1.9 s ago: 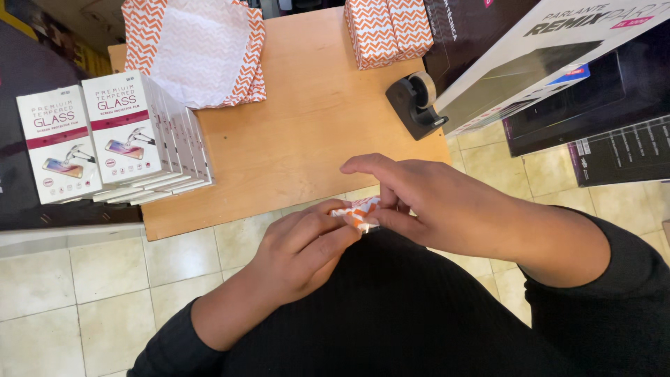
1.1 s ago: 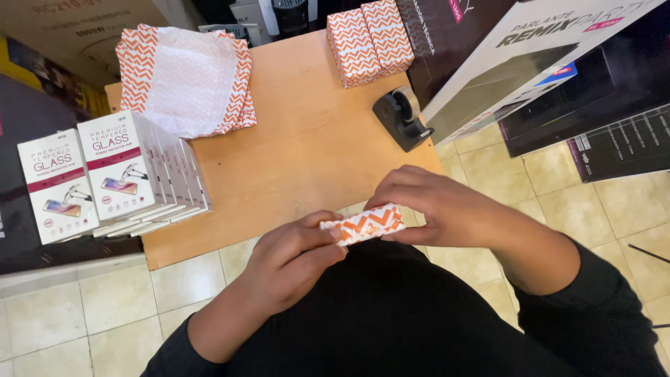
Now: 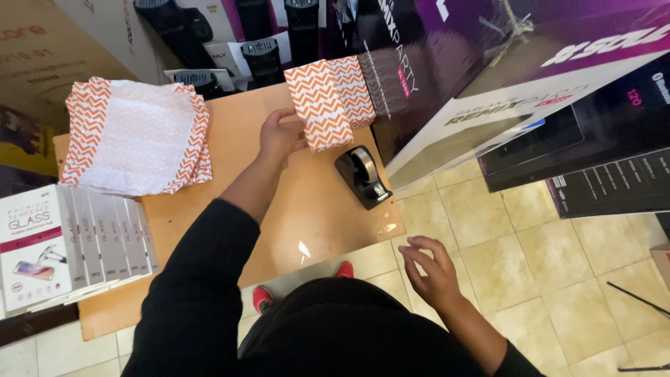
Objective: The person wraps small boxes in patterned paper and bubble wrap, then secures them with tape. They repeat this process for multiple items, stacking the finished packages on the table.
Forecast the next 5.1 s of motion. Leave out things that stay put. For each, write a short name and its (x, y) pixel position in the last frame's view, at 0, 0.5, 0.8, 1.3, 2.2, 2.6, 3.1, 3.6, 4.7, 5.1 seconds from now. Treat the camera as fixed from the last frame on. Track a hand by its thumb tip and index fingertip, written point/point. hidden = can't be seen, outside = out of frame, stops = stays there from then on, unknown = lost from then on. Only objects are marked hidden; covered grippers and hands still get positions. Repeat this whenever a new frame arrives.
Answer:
orange chevron wrapped package: (318, 106) (347, 84) (351, 97) stops
orange chevron wrapping paper sheet: (136, 136) (136, 136) (136, 136) (136, 136) (134, 122) (174, 146) (252, 221) (244, 230) (248, 221) (254, 222)
white tempered glass box: (31, 247) (31, 247) (31, 247) (31, 247) (31, 247) (31, 247) (51, 234) (104, 216) (268, 220) (275, 221)
left hand: (306, 121)/(296, 111) (331, 96)/(326, 91) (329, 97)/(325, 93) (253, 265)/(256, 262) outside/(90, 374) (13, 340)/(18, 328) (86, 267)/(41, 234) (135, 265)/(91, 222) (274, 248)/(261, 221) (274, 249)/(268, 221)
right hand: (407, 254)/(403, 247) (453, 252)/(448, 248) (449, 251)/(443, 248) (360, 253)/(353, 248) (206, 125)/(212, 128) (261, 169)/(264, 170) (313, 235)/(317, 235) (300, 239)/(305, 240) (280, 257)/(274, 235) (283, 243)/(288, 213)

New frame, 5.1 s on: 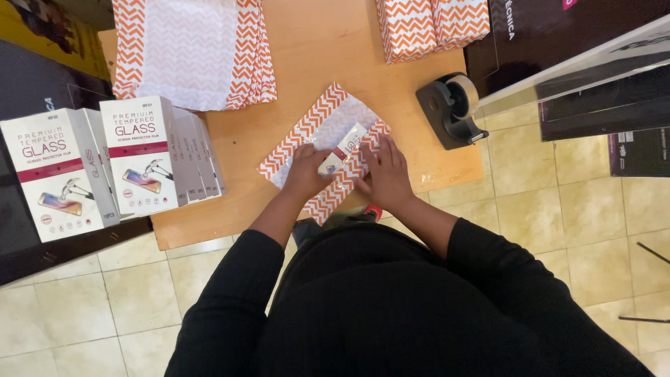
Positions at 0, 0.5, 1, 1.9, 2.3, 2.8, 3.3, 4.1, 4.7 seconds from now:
orange chevron wrapping paper sheet: (325, 152) (331, 150) (334, 153) (331, 151) (328, 152) (328, 153) (323, 157) (331, 165) (351, 185)
white tempered glass box: (341, 152) (346, 153) (349, 161) (334, 168) (333, 168) (342, 165) (347, 167) (339, 174) hidden
left hand: (336, 181)/(330, 151) (337, 176)/(335, 151) (331, 176)/(337, 150) (333, 175)/(327, 161) (332, 175)/(327, 162) (333, 176)/(327, 163) (332, 179)/(326, 165) (315, 142)/(313, 120) (347, 174)/(339, 170)
right hand: (354, 177)/(363, 145) (477, 134)/(485, 124) (486, 130)/(484, 135) (345, 169)/(339, 163) (338, 171)/(323, 150) (346, 170)/(355, 136) (384, 160)/(386, 137) (347, 206)/(326, 168) (356, 214)/(353, 158)

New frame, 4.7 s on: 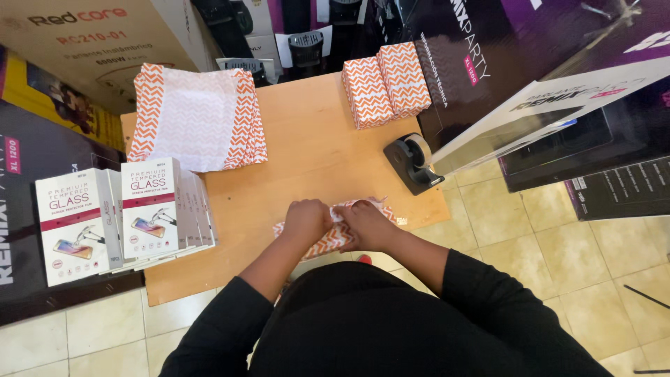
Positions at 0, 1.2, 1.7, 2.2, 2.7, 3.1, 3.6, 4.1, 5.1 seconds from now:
orange chevron wrapping paper sheet: (333, 226) (300, 175) (305, 181) (318, 191) (313, 191) (322, 188) (328, 186) (325, 173) (321, 185)
piece of clear tape: hidden hidden hidden hidden (431, 173) (427, 168) (404, 178) (363, 194) (367, 206)
left hand: (331, 220)/(324, 218) (283, 202)/(285, 177) (298, 199)/(286, 177) (321, 209)/(315, 192) (320, 205)/(309, 199) (327, 208)/(318, 194) (339, 206)/(324, 202) (342, 208)/(328, 191) (342, 228)/(325, 207)
right hand: (341, 255)/(335, 206) (336, 204)/(341, 166) (323, 211)/(334, 168) (335, 206)/(337, 173) (433, 171)/(434, 171) (428, 168)/(430, 170) (424, 193)/(425, 195) (378, 196)/(386, 168) (369, 201)/(408, 207)

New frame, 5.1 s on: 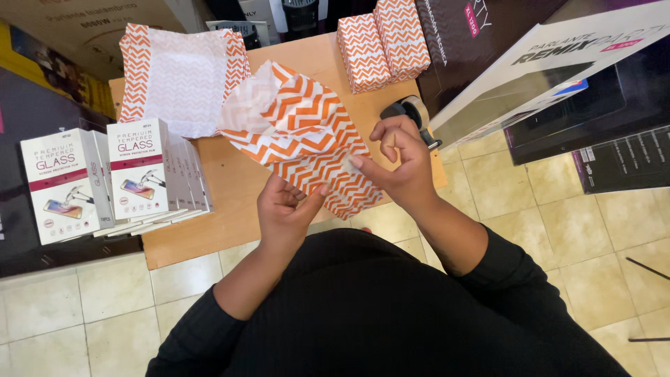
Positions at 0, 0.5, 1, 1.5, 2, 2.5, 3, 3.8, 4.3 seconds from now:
orange chevron wrapping paper sheet: (304, 141) (345, 162) (349, 205) (343, 214) (353, 226) (347, 228) (343, 234) (330, 214) (342, 244)
white tempered glass box: hidden (345, 161) (338, 212) (334, 214) hidden hidden hidden hidden hidden
left hand: (327, 187)/(309, 166) (338, 204)/(328, 182) (331, 240)/(288, 232) (330, 243)/(337, 236) (332, 249)/(315, 232) (334, 253)/(346, 251) (335, 257)/(347, 253) (314, 233)/(331, 220) (331, 248)/(348, 247)
right hand: (353, 157)/(393, 164) (368, 182)/(404, 170) (378, 230)/(397, 221) (368, 226)/(371, 225) (383, 230)/(380, 229) (375, 238)/(367, 230) (361, 234)/(349, 235) (364, 226)/(352, 214) (332, 217)/(326, 207)

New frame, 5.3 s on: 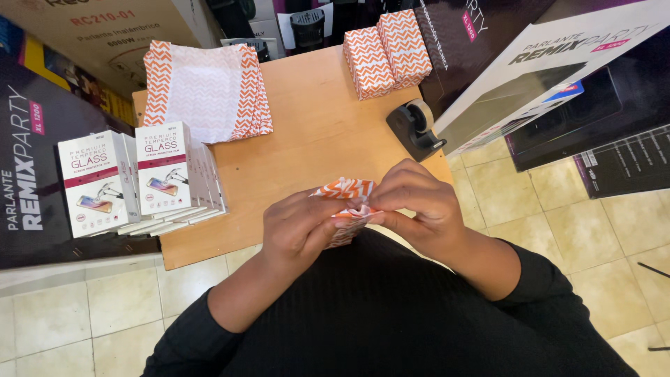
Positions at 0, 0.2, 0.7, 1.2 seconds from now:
left hand: (346, 219)/(352, 206) (347, 215)/(351, 200) (348, 217)/(355, 205) (356, 220)/(346, 182)
right hand: (364, 215)/(368, 213) (370, 206)/(361, 206) (366, 209)/(371, 198) (372, 213)/(360, 199)

